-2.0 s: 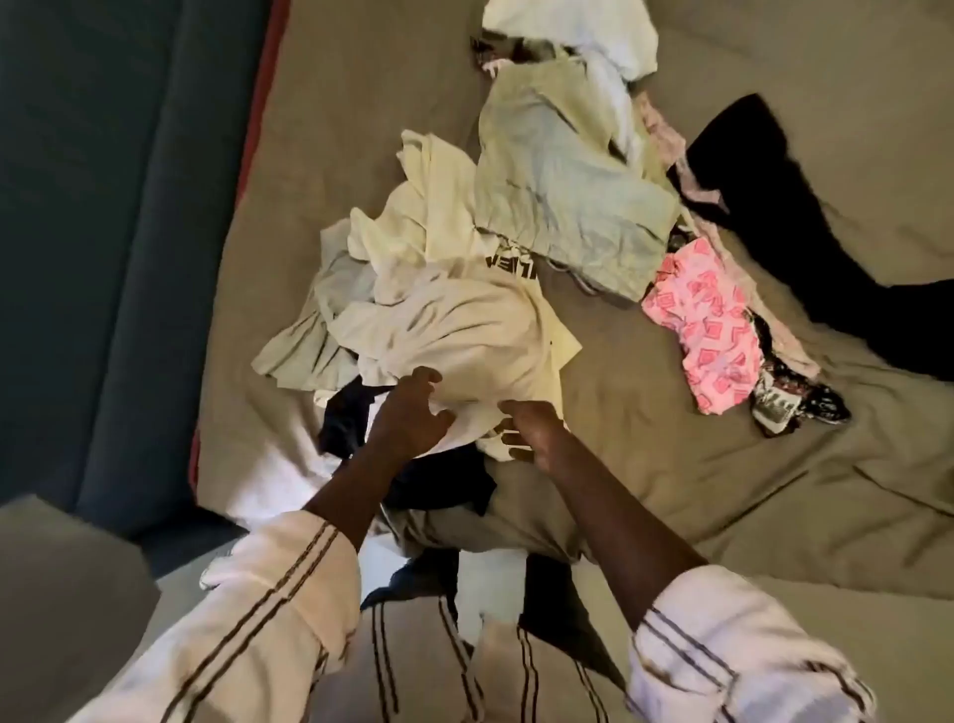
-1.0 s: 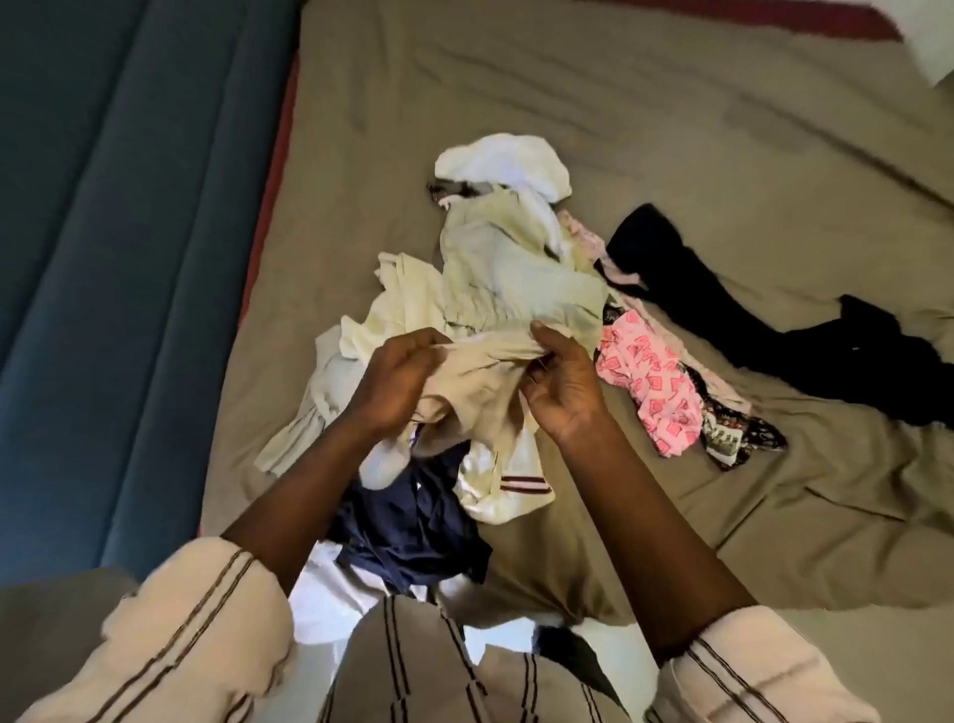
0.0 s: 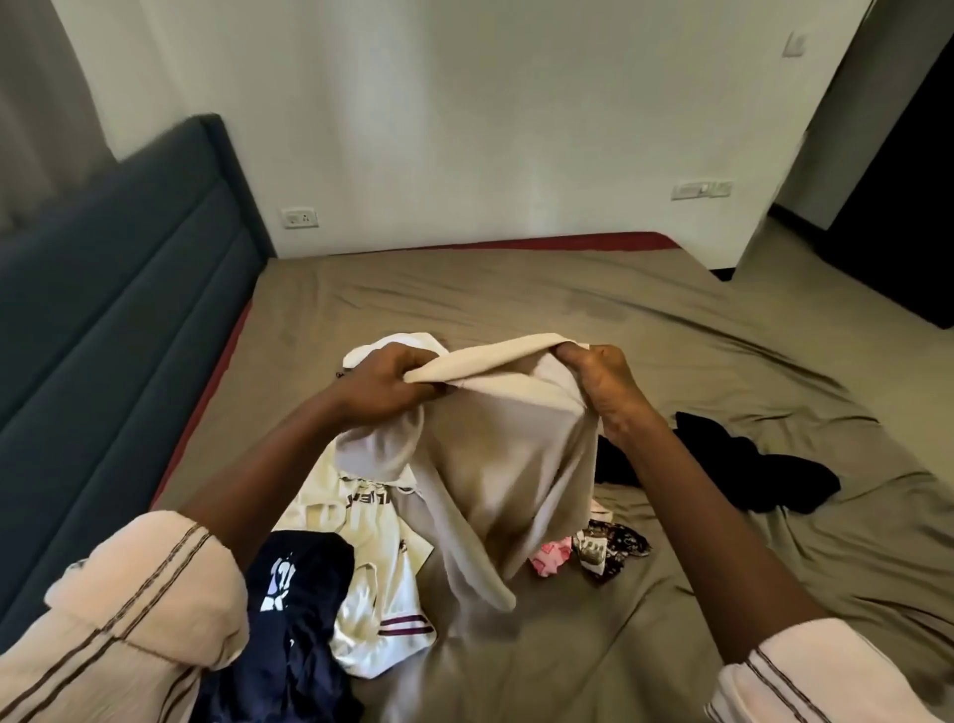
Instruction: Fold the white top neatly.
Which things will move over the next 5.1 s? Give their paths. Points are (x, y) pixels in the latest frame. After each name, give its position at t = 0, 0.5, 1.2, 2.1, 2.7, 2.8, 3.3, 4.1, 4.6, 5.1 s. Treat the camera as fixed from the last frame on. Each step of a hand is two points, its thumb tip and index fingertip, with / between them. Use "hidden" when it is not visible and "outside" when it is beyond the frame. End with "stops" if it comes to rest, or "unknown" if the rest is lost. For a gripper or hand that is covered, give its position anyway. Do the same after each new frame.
off-white top: (484, 455) (496, 485) (548, 443) (523, 486) (527, 469) (546, 451) (669, 436) (595, 528) (557, 527) (554, 510)
left hand: (449, 389)/(447, 392) (495, 404)/(507, 377) (530, 430)/(533, 430) (504, 470)/(481, 461) (459, 442)/(435, 449) (464, 389)/(436, 398) (541, 375)/(524, 375) (494, 429)/(479, 440) (468, 433)/(465, 433) (463, 427)/(465, 421)
right hand: (554, 351)/(561, 367) (517, 425)/(526, 365) (566, 347)/(558, 341) (577, 409)/(553, 401) (678, 378)/(667, 384) (711, 381)/(706, 374) outside (738, 375)/(744, 378) (615, 457)/(612, 443) (618, 427)/(615, 425)

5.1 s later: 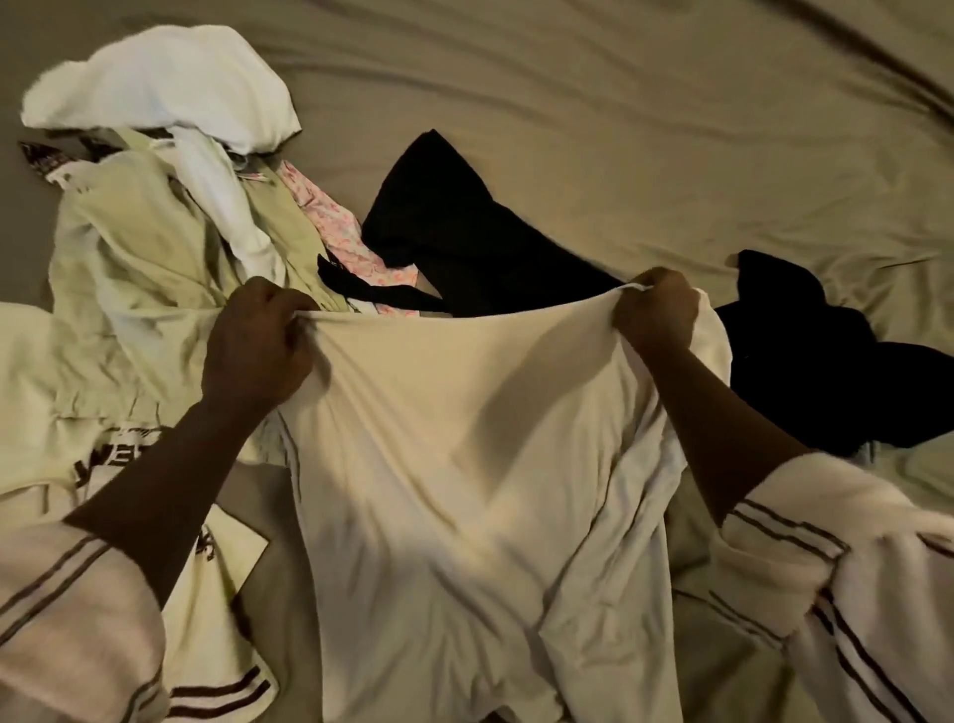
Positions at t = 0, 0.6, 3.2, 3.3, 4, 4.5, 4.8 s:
off-white top: (484, 499) (497, 567) (469, 562) (468, 569) (464, 552) (447, 519) (453, 505)
cream T-shirt with maroon stripes: (67, 455) (67, 455) (67, 455) (67, 455) (67, 455) (99, 508) (105, 514)
left hand: (290, 327)/(297, 306) (327, 562)/(325, 546) outside outside outside/(244, 722) (255, 580)/(205, 578) (269, 606)/(226, 617)
right hand: (634, 304)/(630, 294) (654, 485)/(677, 479) (642, 697)/(669, 695) (682, 702)/(688, 687) (612, 700)/(614, 673) (556, 519)/(552, 522) (300, 484)/(298, 459)

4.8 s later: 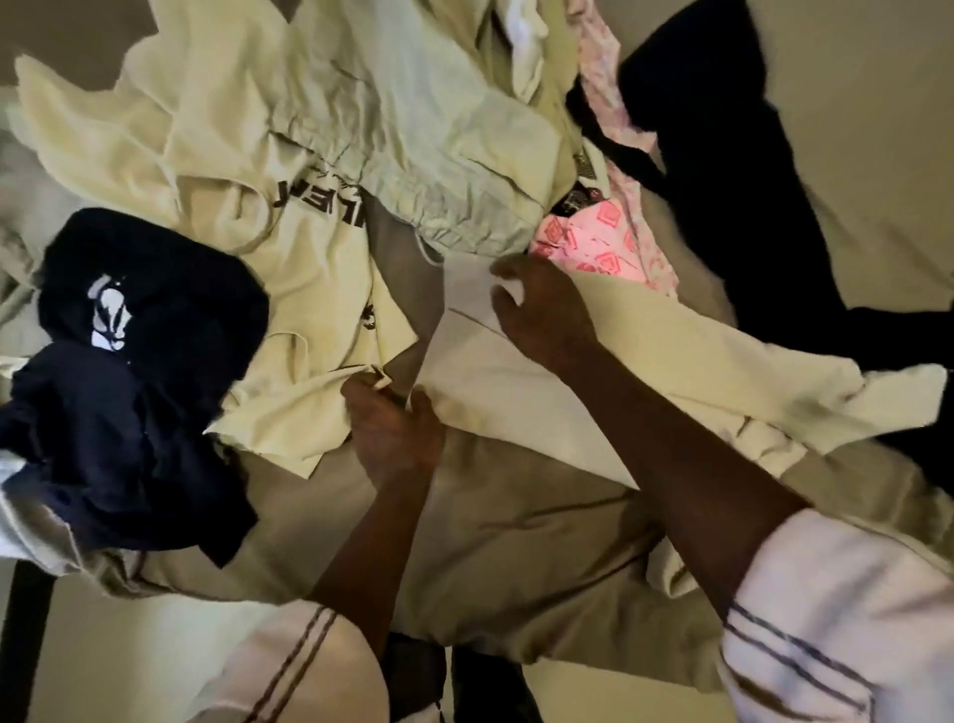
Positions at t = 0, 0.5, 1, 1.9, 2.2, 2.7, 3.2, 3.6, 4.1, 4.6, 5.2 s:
off-white top: (634, 373) (562, 394) (526, 373) (581, 375) (592, 377) (573, 390) (574, 378) (562, 367) (614, 364) (677, 407) (655, 407)
cream T-shirt with maroon stripes: (283, 246) (290, 258) (293, 257) (285, 237) (281, 230) (301, 265) (301, 265) (301, 265) hidden hidden hidden
left hand: (415, 389)/(376, 382) (395, 411)/(368, 386) (349, 387)/(326, 356) (388, 318)/(373, 296) (333, 331)/(269, 287) (400, 345)/(368, 346) (380, 319)/(350, 326) (600, 416)/(600, 405) (747, 360)/(748, 329) (773, 494)/(731, 460) (764, 493)/(750, 459)
right hand: (497, 291)/(496, 269) (447, 287)/(434, 267) (433, 229)/(436, 220) (525, 421)/(541, 376) (511, 415)/(524, 376) (427, 254)/(443, 216) (423, 254)/(430, 221) (761, 427)/(791, 418) (859, 441)/(877, 447) (872, 435)/(876, 430) (878, 376)/(867, 383)

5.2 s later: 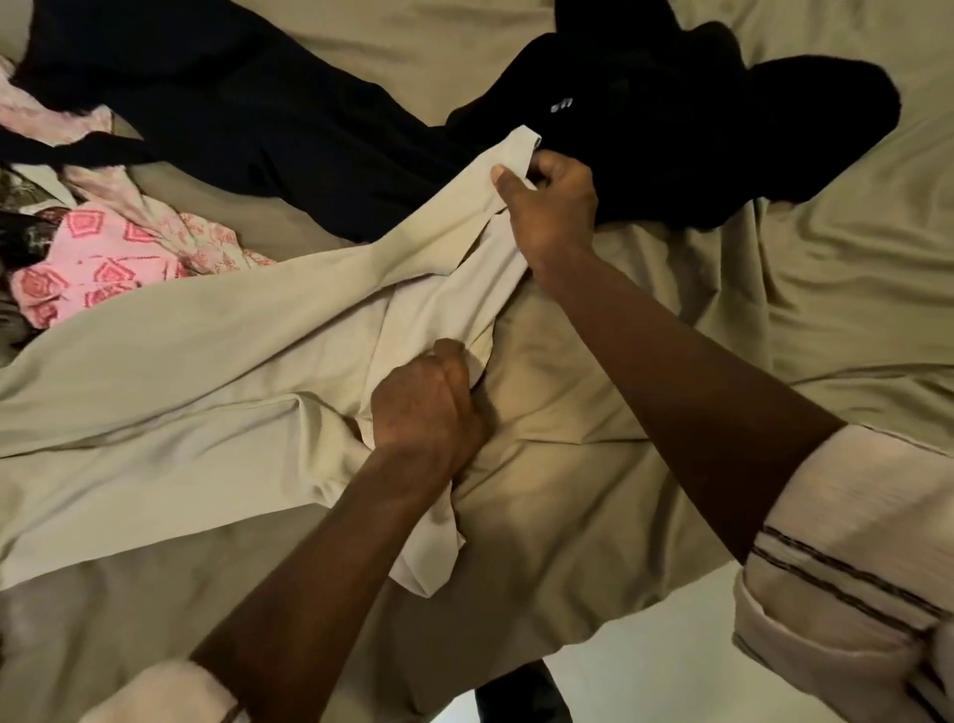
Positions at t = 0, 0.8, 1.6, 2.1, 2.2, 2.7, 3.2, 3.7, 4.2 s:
off-white top: (253, 388) (293, 377) (266, 362) (255, 361) (253, 361) (282, 379) (265, 381) (273, 377) (267, 371)
left hand: (480, 381)/(451, 354) (447, 242)/(439, 187) (443, 242)/(432, 221) (441, 370)/(460, 354) (442, 314)/(443, 297) (356, 216)/(333, 210) (434, 342)/(443, 321) (432, 368)/(441, 353) (402, 280)/(389, 243)
right hand: (499, 167)/(505, 182) (562, 177)/(563, 152) (505, 161)/(516, 183) (518, 230)/(526, 232) (541, 228)/(552, 214) (543, 187)/(598, 174) (563, 266)/(587, 262) (559, 330)/(593, 295) (553, 278)/(569, 254)

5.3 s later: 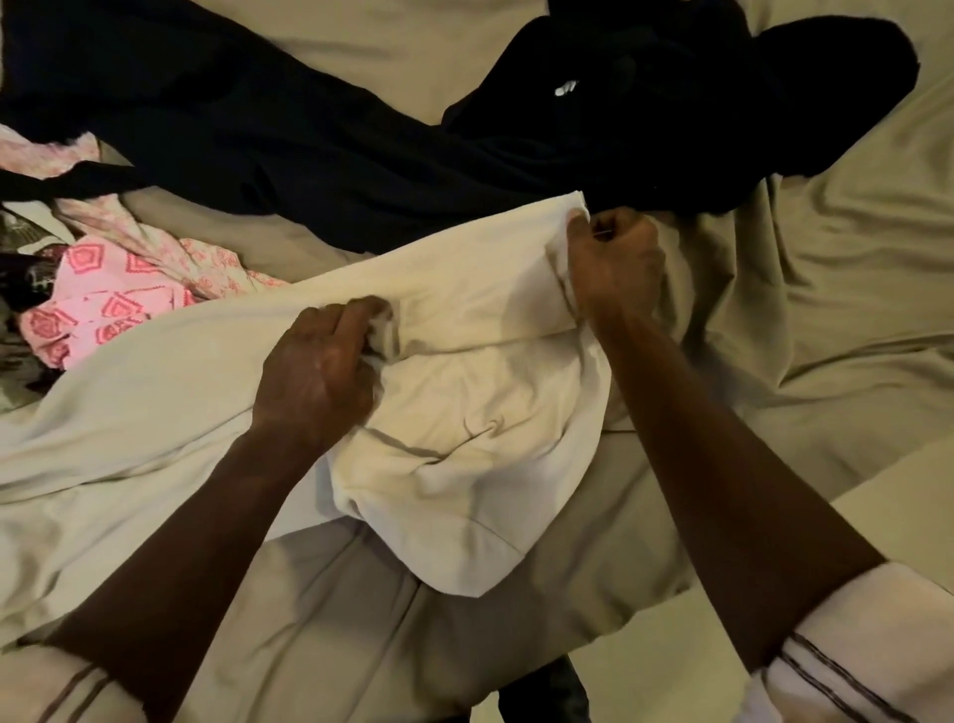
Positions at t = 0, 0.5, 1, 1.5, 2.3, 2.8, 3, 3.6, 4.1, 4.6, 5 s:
off-white top: (261, 410) (286, 421) (289, 424) (306, 420) (313, 430) (321, 417) (342, 375) (322, 404) (290, 415) (270, 418) (278, 417)
left hand: (360, 362)/(372, 308) (423, 516)/(379, 519) (521, 487)/(504, 473) (474, 366)/(458, 355) (476, 476)/(466, 466) (545, 380)/(564, 323) (587, 346)/(579, 340) (478, 407)/(443, 338) (450, 382)/(418, 333) (375, 392)/(399, 374) (427, 437)/(418, 435)
right hand: (582, 210)/(586, 231) (572, 405)/(588, 398) (588, 406)/(634, 394) (625, 383)/(611, 384) (666, 367)/(647, 337) (637, 360)/(625, 385) (668, 346)/(658, 369) (624, 376)/(633, 358) (602, 297)/(601, 295) (554, 304)/(550, 278) (538, 335)/(548, 328)

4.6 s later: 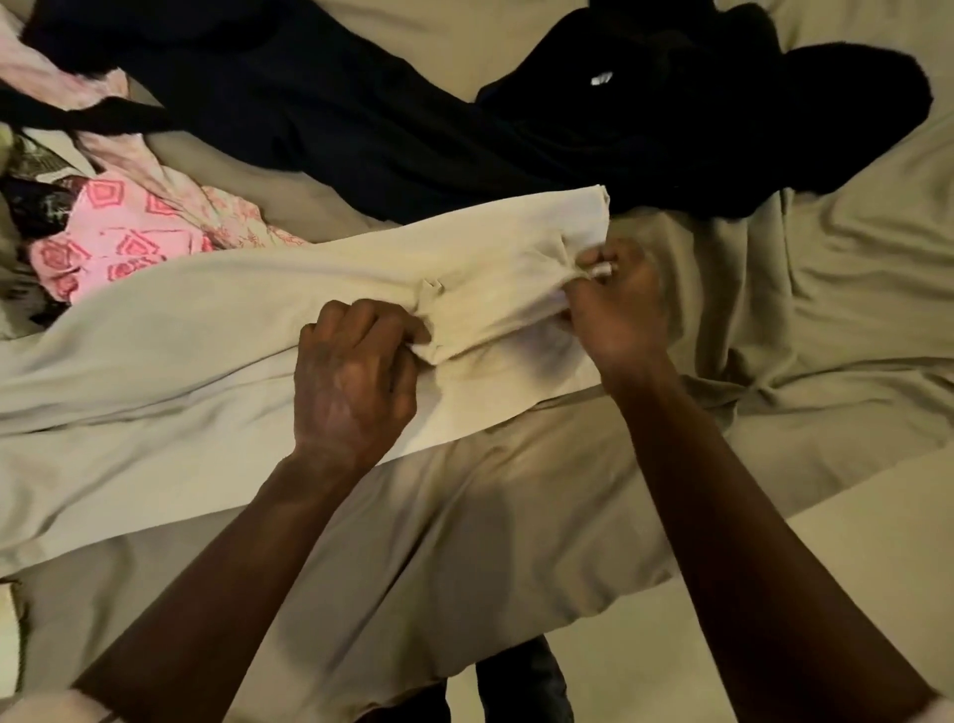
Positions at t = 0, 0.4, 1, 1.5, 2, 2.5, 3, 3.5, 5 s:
off-white top: (283, 365) (289, 367) (296, 370) (330, 358) (218, 388) (198, 381) (139, 388) (237, 378) (318, 356)
left hand: (387, 352)/(413, 338) (434, 402)/(425, 400) (420, 320)/(398, 309) (23, 445)/outside outside outside outside outside (150, 444)/(143, 422)
right hand: (571, 285)/(570, 259) (551, 314)/(561, 310) (487, 290)/(500, 254) (209, 384)/(186, 370) (61, 405)/(98, 394) outside outside outside/(16, 474) (74, 374)/(127, 311)

